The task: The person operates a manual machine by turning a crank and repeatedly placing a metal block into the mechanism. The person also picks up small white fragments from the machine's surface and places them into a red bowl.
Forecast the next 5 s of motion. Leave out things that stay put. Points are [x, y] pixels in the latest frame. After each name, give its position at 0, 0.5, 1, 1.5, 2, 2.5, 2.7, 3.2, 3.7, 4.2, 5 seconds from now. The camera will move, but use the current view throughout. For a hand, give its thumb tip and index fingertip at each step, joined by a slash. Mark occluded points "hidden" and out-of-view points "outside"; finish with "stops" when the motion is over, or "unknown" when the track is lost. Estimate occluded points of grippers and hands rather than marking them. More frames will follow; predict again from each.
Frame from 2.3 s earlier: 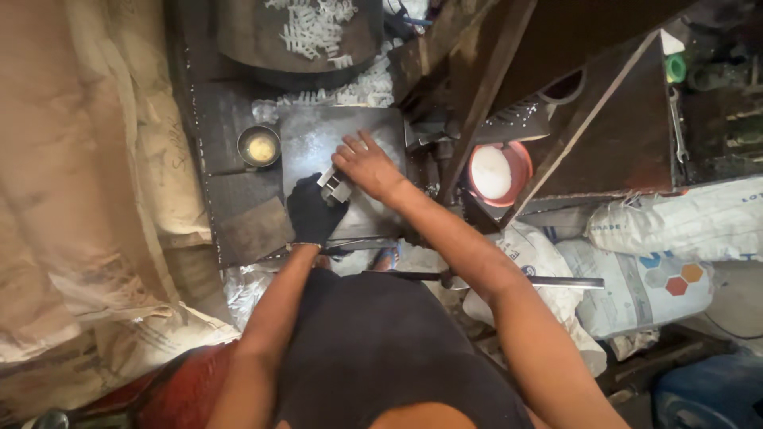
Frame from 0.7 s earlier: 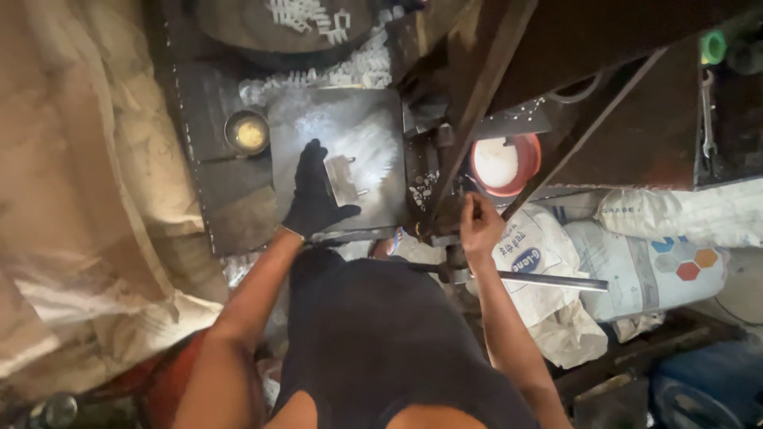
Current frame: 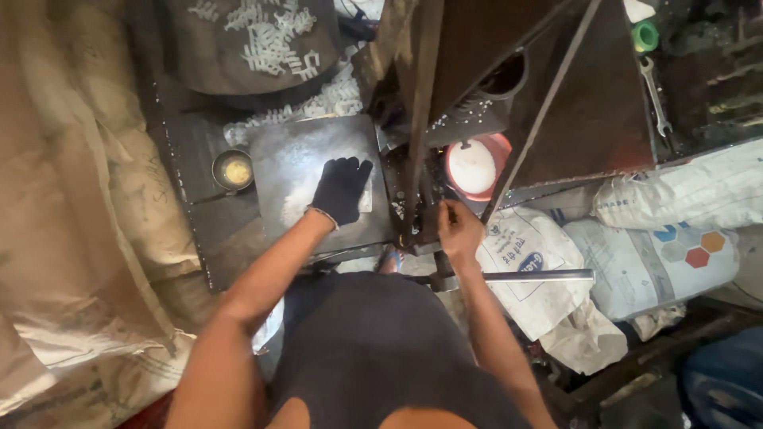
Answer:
metal mold plate with long pins: hidden hidden [325, 185] [235, 282] [240, 302] [236, 251] [246, 229] [271, 235] [254, 248] [242, 263] [260, 231]
perforated metal mold block: [362, 198] [364, 192] [353, 178] stops
left hand: [353, 202]/[368, 167] [357, 199]/[368, 160] [328, 197]/[307, 144] [192, 279]/[224, 258] [210, 305]/[231, 286] [205, 245]/[225, 235] [216, 218]/[235, 212] [239, 221]/[266, 212] [220, 237]/[244, 228] [208, 257]/[232, 249] [225, 215]/[260, 208]
right hand: [444, 203]/[446, 200] [448, 204]/[450, 201] [437, 210]/[438, 204] [256, 209]/[246, 184] [240, 200]/[229, 155] [248, 196]/[238, 175] [283, 228]/[256, 207] [310, 223]/[264, 208] [305, 241]/[270, 233] [232, 194]/[225, 153] [291, 240]/[276, 217]

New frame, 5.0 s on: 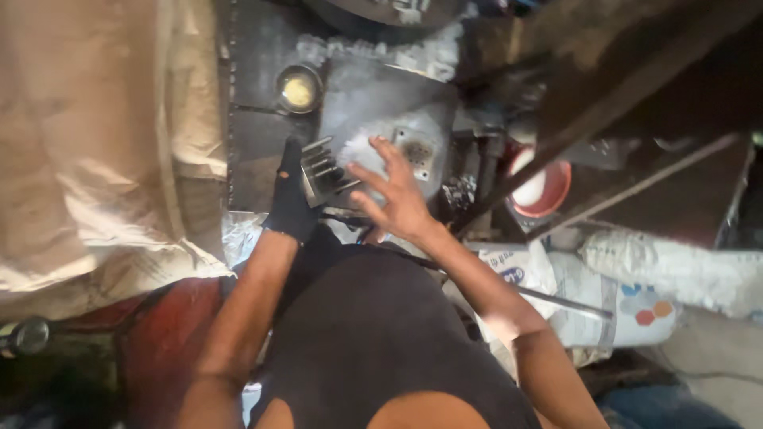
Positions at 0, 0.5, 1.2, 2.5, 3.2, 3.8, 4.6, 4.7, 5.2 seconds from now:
metal mold plate with long pins: [318, 173] [365, 201] [365, 153] [365, 158] [373, 141] [376, 158] [373, 141] stops
perforated metal mold block: [416, 154] [416, 154] [404, 154] [393, 173] [386, 156] [390, 157] [380, 148] stops
left hand: [290, 142]/[324, 147] [359, 169]/[383, 183] [376, 191]/[377, 127] [365, 193]/[376, 128] [373, 191]/[373, 124] [379, 172]/[377, 155] [404, 216]/[407, 214] [434, 186]/[436, 170] [458, 140]/[450, 130]
right hand: [357, 197]/[353, 168] [382, 231]/[391, 185] [420, 186]/[426, 143] [392, 203]/[416, 149] [401, 167]/[409, 117] [417, 172]/[415, 136] [480, 224]/[480, 220] [513, 215]/[514, 221] [508, 206]/[508, 226]

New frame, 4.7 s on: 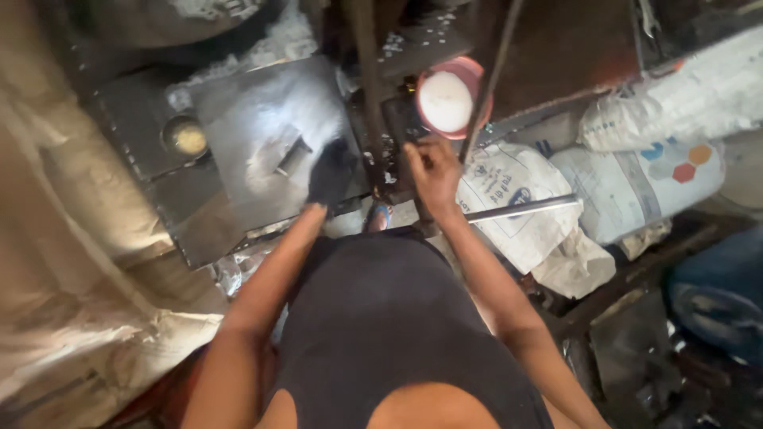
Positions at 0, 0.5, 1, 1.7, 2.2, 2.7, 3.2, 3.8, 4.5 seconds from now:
metal mold plate with long pins: [277, 150] [277, 150] [277, 150] [292, 137] [341, 82] [351, 70] hidden hidden hidden
perforated metal mold block: [286, 154] [286, 154] [286, 154] [298, 140] [347, 80] [355, 72] hidden hidden hidden
flat metal mold cover plate: hidden hidden [304, 165] [305, 147] [348, 87] [355, 80] hidden hidden hidden
long steel crank bar: [465, 219] [465, 219] [465, 219] [465, 219] [465, 219] [465, 219] [465, 219] [408, 237] [437, 222]
left hand: [351, 157]/[345, 142] [348, 103]/[338, 98] [271, 200]/[259, 188] [302, 166]/[274, 135] [344, 97]/[320, 60] [346, 95]/[327, 77] [360, 87]/[342, 68] [308, 177]/[310, 174] [345, 264]/[336, 265]
right hand: [409, 147]/[417, 152] [411, 140]/[424, 159] [308, 175]/[329, 135] [360, 182]/[355, 179] [417, 143]/[421, 146] [416, 137]/[422, 151] [415, 136]/[420, 147] [452, 193]/[454, 192] [559, 156]/[536, 158]

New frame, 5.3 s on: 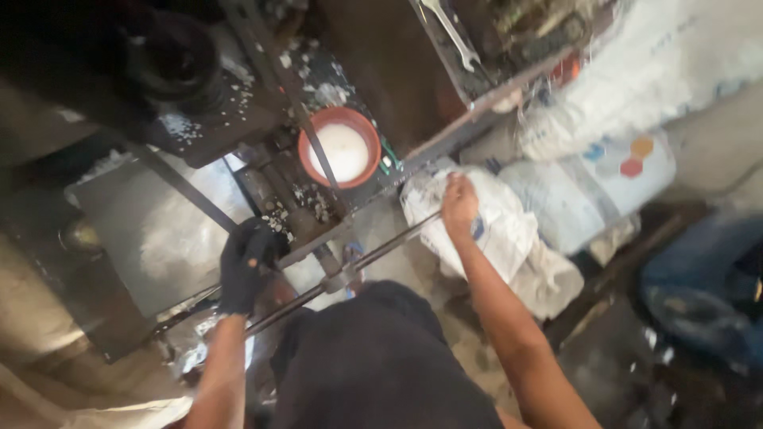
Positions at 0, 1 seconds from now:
long steel crank bar: [348, 272] [335, 280]
left hand: [260, 239]/[259, 226] [259, 218]/[266, 213]
right hand: [455, 178]/[452, 179] outside

